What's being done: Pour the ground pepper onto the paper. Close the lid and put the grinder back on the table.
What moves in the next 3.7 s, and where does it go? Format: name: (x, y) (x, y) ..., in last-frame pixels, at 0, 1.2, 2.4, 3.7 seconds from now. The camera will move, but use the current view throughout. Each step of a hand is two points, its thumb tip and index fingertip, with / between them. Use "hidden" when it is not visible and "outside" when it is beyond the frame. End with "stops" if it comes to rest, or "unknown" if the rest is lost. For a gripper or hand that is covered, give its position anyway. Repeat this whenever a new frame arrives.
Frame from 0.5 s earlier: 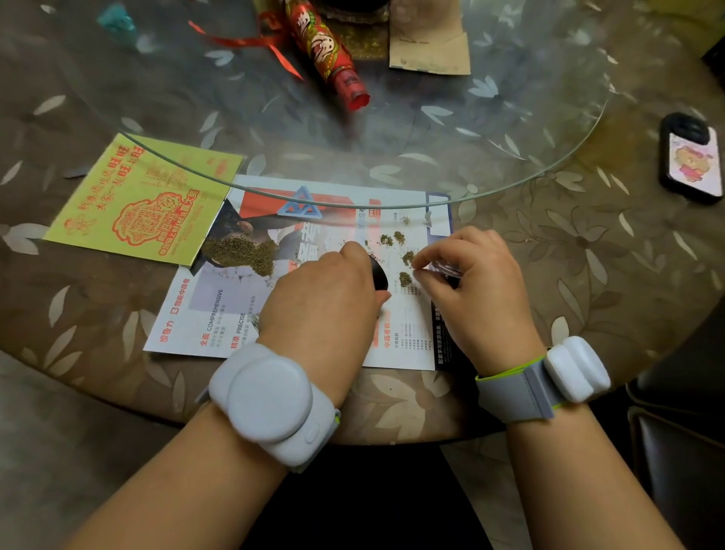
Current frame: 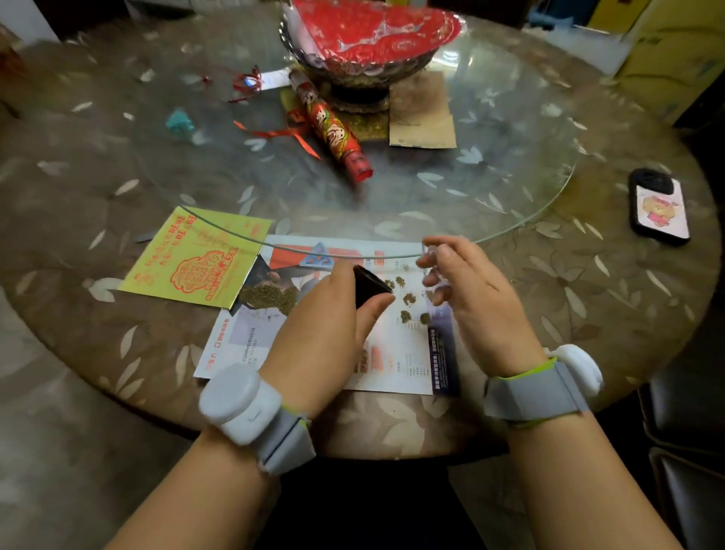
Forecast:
dark pepper grinder: (367, 287) (353, 348) (355, 342) (408, 174)
clear round grinder lid: (431, 263) (355, 312) (367, 268) (426, 128)
left hand: (393, 289)/(362, 287) (337, 328)/(363, 289) (343, 253)/(358, 250) (370, 172)/(376, 173)
right hand: (437, 251)/(420, 242) (336, 336)/(340, 283) (367, 269)/(342, 247) (407, 146)/(418, 115)

